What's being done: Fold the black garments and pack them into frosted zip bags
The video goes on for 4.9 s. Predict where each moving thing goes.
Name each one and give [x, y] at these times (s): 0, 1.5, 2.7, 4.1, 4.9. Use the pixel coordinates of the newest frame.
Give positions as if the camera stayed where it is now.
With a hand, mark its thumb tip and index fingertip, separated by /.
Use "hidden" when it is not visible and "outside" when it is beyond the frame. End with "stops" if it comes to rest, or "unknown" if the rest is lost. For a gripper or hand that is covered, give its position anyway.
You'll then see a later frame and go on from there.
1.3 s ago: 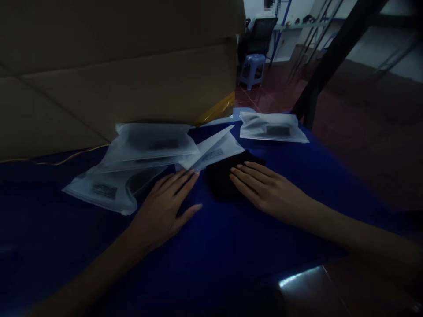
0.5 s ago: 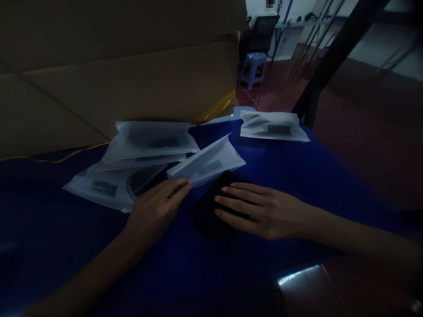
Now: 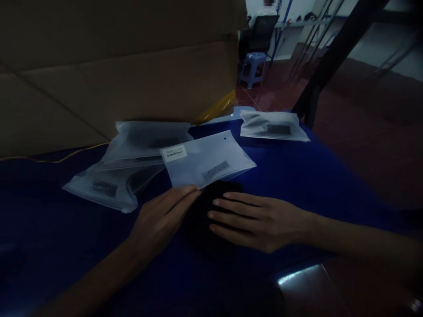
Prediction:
frosted zip bag: [208, 160] [208, 162] [217, 166] [224, 181] [224, 184]
black garment: [215, 217] [220, 224] [219, 213] [229, 193] [224, 187]
left hand: [190, 202]/[201, 192] [183, 198]/[200, 182] [194, 204]/[201, 194] [206, 229]/[220, 228] [215, 233]/[225, 239]
right hand: [231, 231]/[211, 230] [242, 210]/[211, 205] [244, 197]/[215, 188] [245, 189]/[231, 183] [233, 202]/[212, 189]

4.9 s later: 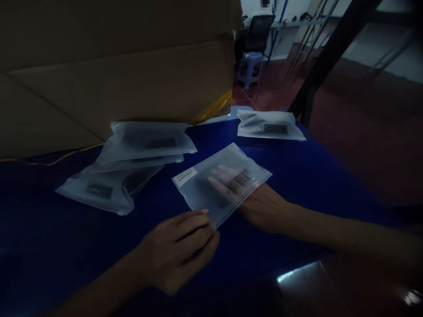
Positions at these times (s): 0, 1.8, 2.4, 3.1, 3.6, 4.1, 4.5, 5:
frosted zip bag: [221, 183] [219, 179] [210, 168] [207, 206] [205, 204] [206, 205] [207, 201] [207, 206]
black garment: [221, 187] [218, 183] [212, 169] [210, 206] stops
right hand: [230, 201]/[209, 188] [229, 228]/[227, 229] [256, 166]/[254, 171] [258, 223]/[251, 226] [225, 238]/[207, 191] [225, 244]/[206, 191] [224, 219]/[208, 194] [231, 206]/[209, 198]

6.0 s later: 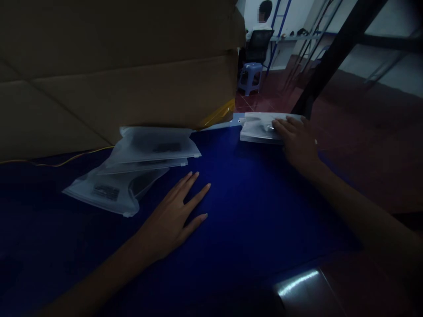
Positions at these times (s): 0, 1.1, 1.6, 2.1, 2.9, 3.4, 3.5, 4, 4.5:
frosted zip bag: [157, 144] [157, 144] [157, 144] [157, 144] [167, 145] [208, 173] [209, 177] [206, 181] [212, 179]
black garment: hidden hidden hidden hidden hidden [211, 174] [212, 179] [207, 184] [212, 182]
left hand: [204, 215]/[209, 185] [205, 216]/[212, 185] [206, 216]/[213, 184] [205, 213]/[211, 181] [191, 190]/[188, 157] [203, 213]/[214, 197] [202, 212]/[214, 205] [212, 223]/[220, 227] [188, 195]/[199, 196]
right hand: [284, 138]/[272, 122] [232, 212]/[215, 183] [232, 212]/[215, 183] unknown

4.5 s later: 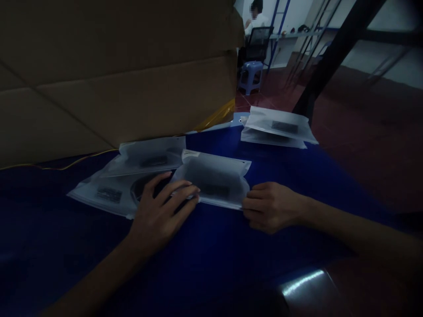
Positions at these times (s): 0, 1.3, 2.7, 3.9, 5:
frosted zip bag: [213, 180] [217, 180] [219, 181] [230, 188] [222, 197]
black garment: [213, 183] [215, 183] [216, 188] [228, 198] [223, 251]
left hand: [189, 197]/[201, 198] [193, 202]/[197, 203] [202, 217]/[215, 213] [196, 206]/[206, 198] [182, 209]/[203, 186]
right hand: [243, 213]/[254, 216] [235, 226]/[231, 227] [227, 206]/[207, 199] [230, 208]/[223, 203] [244, 293]/[236, 292]

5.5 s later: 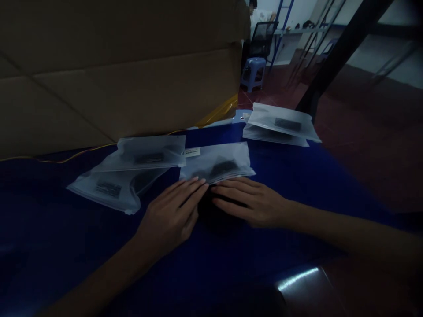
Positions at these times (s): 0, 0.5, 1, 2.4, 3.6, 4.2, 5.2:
frosted zip bag: [217, 164] [226, 173] [217, 140] stops
black garment: [223, 207] [221, 233] [227, 197] [229, 207] [211, 196] [216, 201] [230, 206]
left hand: [193, 202]/[210, 187] [196, 205]/[206, 182] [196, 200]/[204, 176] [212, 241]/[233, 227] [187, 208]/[192, 189] [205, 231]/[212, 205] [202, 227]/[210, 183]
right hand: [229, 208]/[215, 205] [239, 288]/[236, 286] [243, 223]/[218, 201] [244, 180]/[246, 176] [249, 227]/[260, 204] [260, 212]/[265, 211] [259, 165]/[245, 147]

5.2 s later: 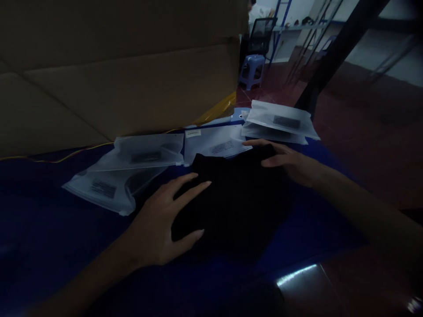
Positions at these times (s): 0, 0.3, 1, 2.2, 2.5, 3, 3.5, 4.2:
black garment: [228, 204] [227, 201] [222, 210] [225, 204] [219, 207] stops
left hand: [200, 227]/[208, 181] [182, 208]/[201, 174] [202, 227]/[206, 223] [198, 235]/[200, 236] [205, 268]/[228, 214] [201, 271]/[226, 210] [198, 265]/[220, 204] [203, 277]/[225, 209]
right hand: [257, 163]/[243, 145] [261, 162]/[248, 140] [252, 249]/[252, 225] [270, 211]/[271, 218] [241, 216]/[224, 187] [247, 215]/[222, 187] [242, 226]/[220, 187] [240, 224]/[221, 181]

